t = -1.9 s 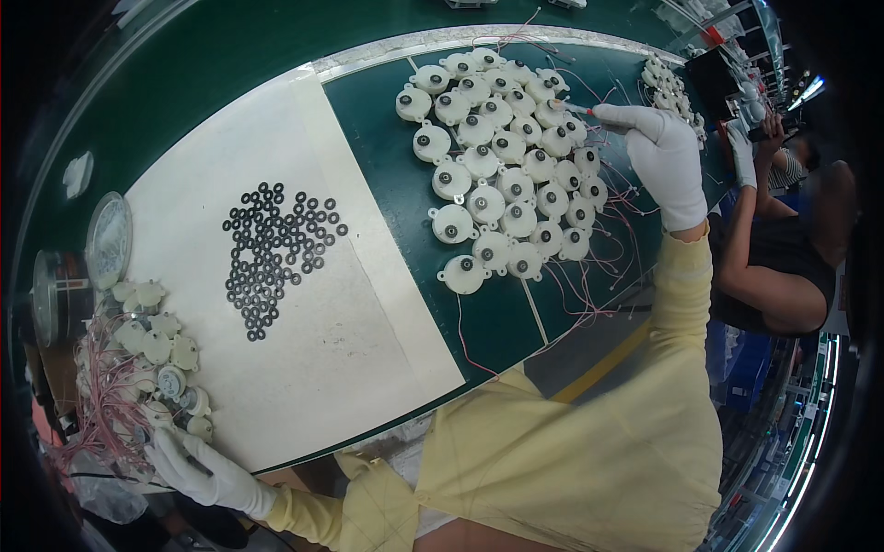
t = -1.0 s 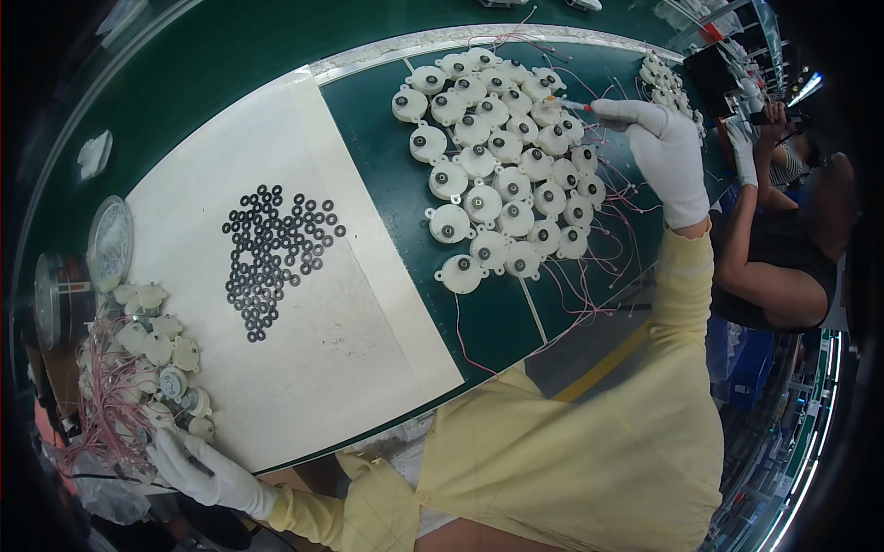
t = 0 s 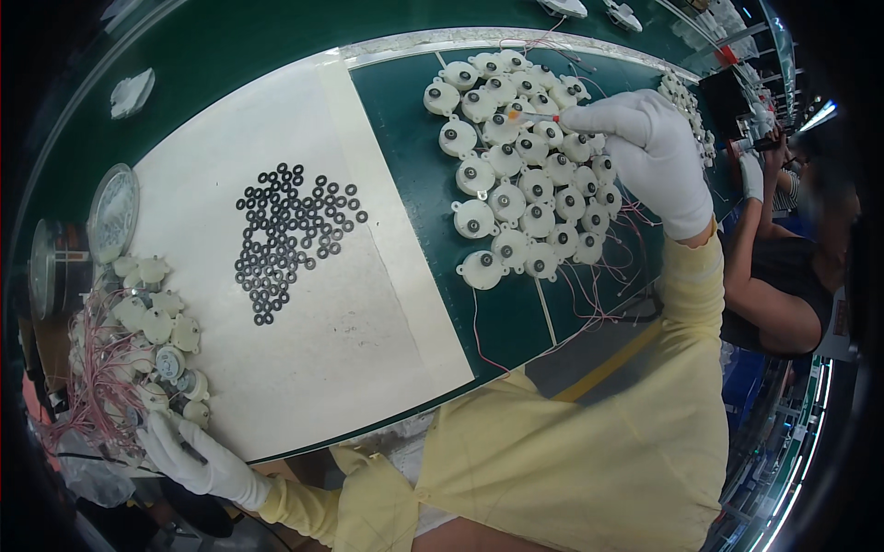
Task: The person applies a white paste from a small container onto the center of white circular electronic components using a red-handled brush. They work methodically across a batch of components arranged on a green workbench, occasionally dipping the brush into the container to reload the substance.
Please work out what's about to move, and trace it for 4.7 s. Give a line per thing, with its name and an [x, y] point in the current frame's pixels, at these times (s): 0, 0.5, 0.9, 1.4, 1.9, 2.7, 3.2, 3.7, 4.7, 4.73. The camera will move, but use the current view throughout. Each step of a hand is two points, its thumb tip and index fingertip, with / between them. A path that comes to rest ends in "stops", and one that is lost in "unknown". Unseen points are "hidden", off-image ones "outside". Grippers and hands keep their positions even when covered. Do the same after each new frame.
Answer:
small red-handled brush: [557, 119] [542, 115] [551, 120] [552, 122] [552, 121] [503, 127] [518, 125] [526, 127] [557, 151] [557, 151]
right hand: [602, 135]/[575, 119] [591, 133]/[561, 118] [601, 136]/[569, 121] [602, 136]/[570, 123] [601, 136]/[571, 121] [571, 135]/[520, 123] [583, 136]/[536, 127] [587, 136]/[541, 127] [611, 168]/[576, 152] [610, 169]/[575, 152]

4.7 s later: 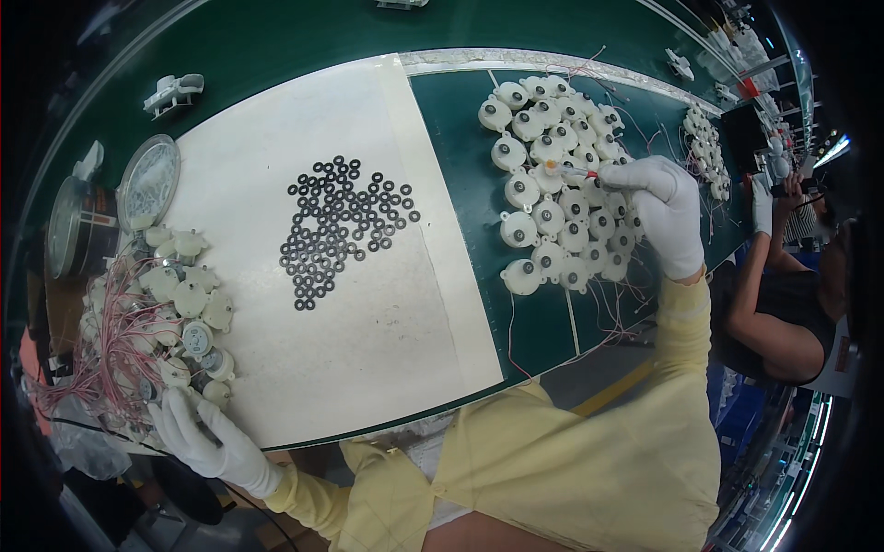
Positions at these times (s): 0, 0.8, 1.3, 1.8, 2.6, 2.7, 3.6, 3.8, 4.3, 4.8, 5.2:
small red-handled brush: [591, 174] [597, 182] [568, 188] [572, 192] [615, 170] [615, 173] [609, 171] stops
right hand: [637, 195]/[608, 177] [646, 201]/[617, 185] [623, 204]/[587, 187] [626, 209]/[591, 193] [651, 205]/[628, 169] [650, 207]/[624, 173] [654, 190]/[621, 169] [657, 183]/[626, 162] [663, 176]/[627, 159] [653, 175]/[618, 162] [658, 179]/[625, 165]

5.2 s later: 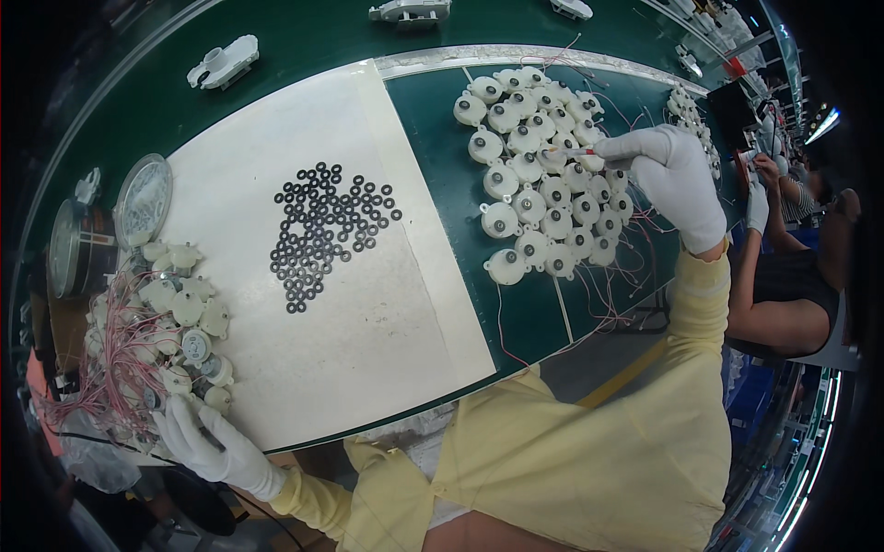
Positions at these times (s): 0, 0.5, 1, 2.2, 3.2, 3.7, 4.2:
small red-handled brush: [588, 152] [590, 152] [622, 141] [608, 155] [623, 167] [633, 167] [643, 168]
right hand: [640, 160]/[604, 148] [641, 162]/[603, 150] [669, 168]/[631, 133] [646, 181]/[617, 155] [656, 195]/[634, 167] unknown

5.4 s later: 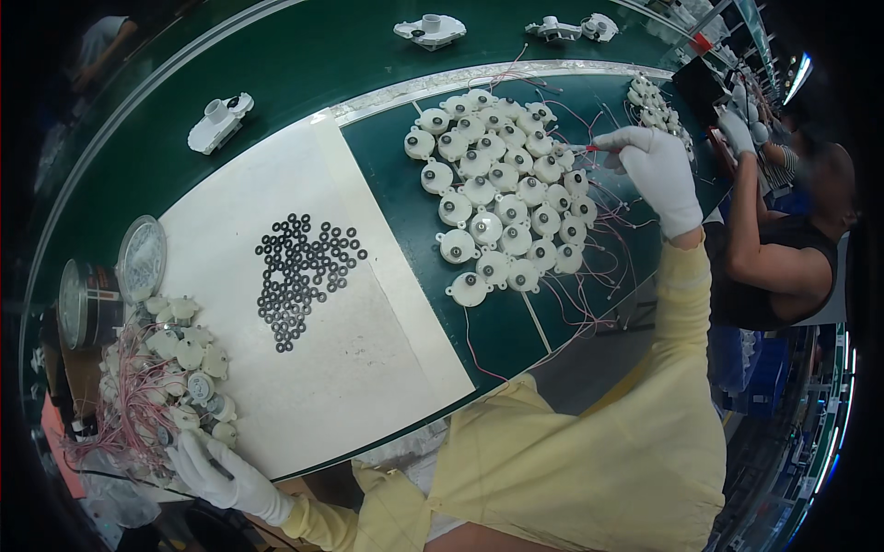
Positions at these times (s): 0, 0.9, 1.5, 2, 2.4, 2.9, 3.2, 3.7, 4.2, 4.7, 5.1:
small red-handled brush: [591, 148] [594, 150] [597, 154] [600, 155] [605, 138] [598, 177] [581, 188] [575, 189] [576, 189] [586, 190] [541, 198]
right hand: [628, 153]/[600, 142] [632, 150]/[605, 146] [631, 155]/[605, 150] [634, 157]/[608, 151] [643, 156]/[616, 136] [637, 201]/[614, 177] [619, 205]/[595, 186] [615, 208]/[589, 189] [615, 199]/[589, 185] [624, 202]/[600, 186] [593, 212]/[559, 195]

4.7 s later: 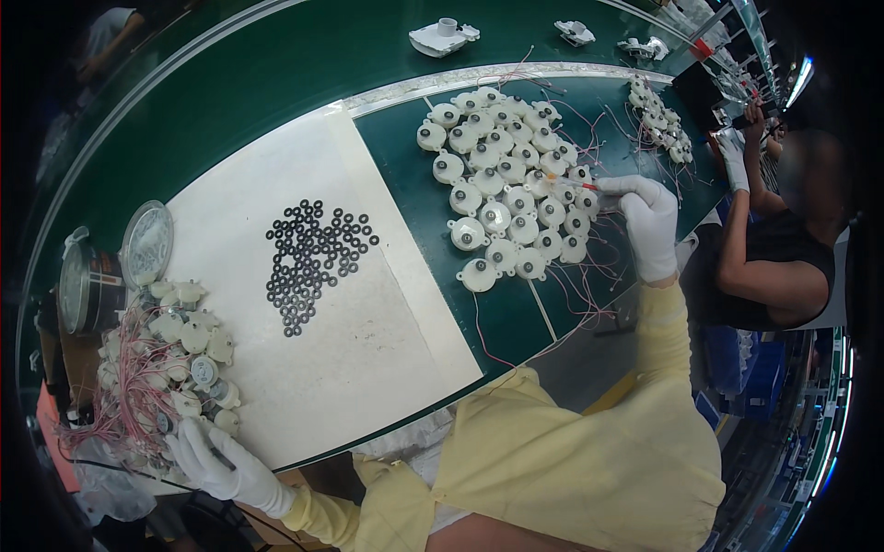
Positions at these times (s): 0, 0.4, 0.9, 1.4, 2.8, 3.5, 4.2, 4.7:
small red-handled brush: [590, 186] [547, 191] [541, 212] [551, 218] [530, 229] [518, 233] [524, 229] [572, 199]
right hand: [626, 198]/[603, 182] [597, 205]/[565, 188] [589, 221]/[557, 208] [595, 224]/[566, 213] [581, 237]/[546, 227] [568, 233]/[534, 225] [574, 229]/[541, 223] [613, 217]/[588, 196]

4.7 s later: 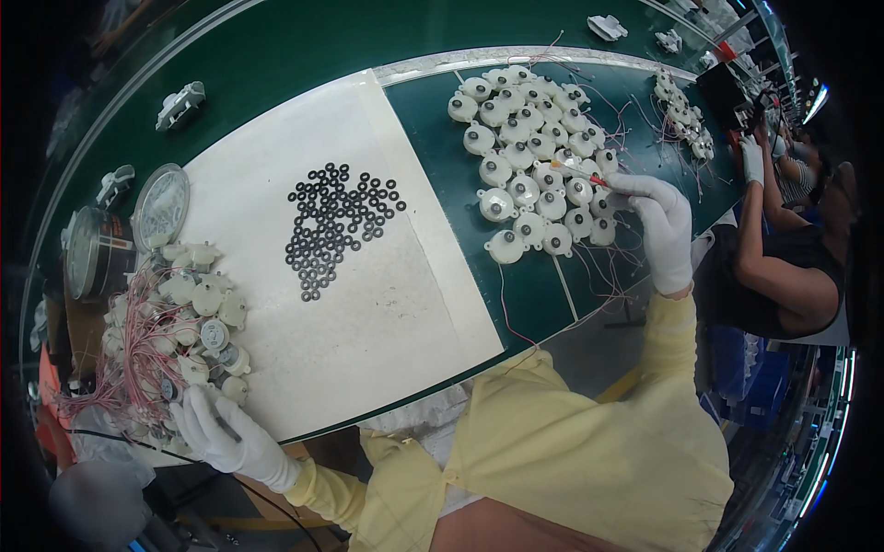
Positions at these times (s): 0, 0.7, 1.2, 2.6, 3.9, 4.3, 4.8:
small red-handled brush: [598, 181] [587, 185] [586, 182] [591, 200] [588, 203] [601, 201] [502, 112]
right hand: [638, 202]/[614, 179] [628, 206]/[599, 182] [624, 205]/[600, 185] [630, 214]/[611, 205] [627, 219]/[607, 207] [640, 220]/[621, 203] [596, 123]/[522, 98]

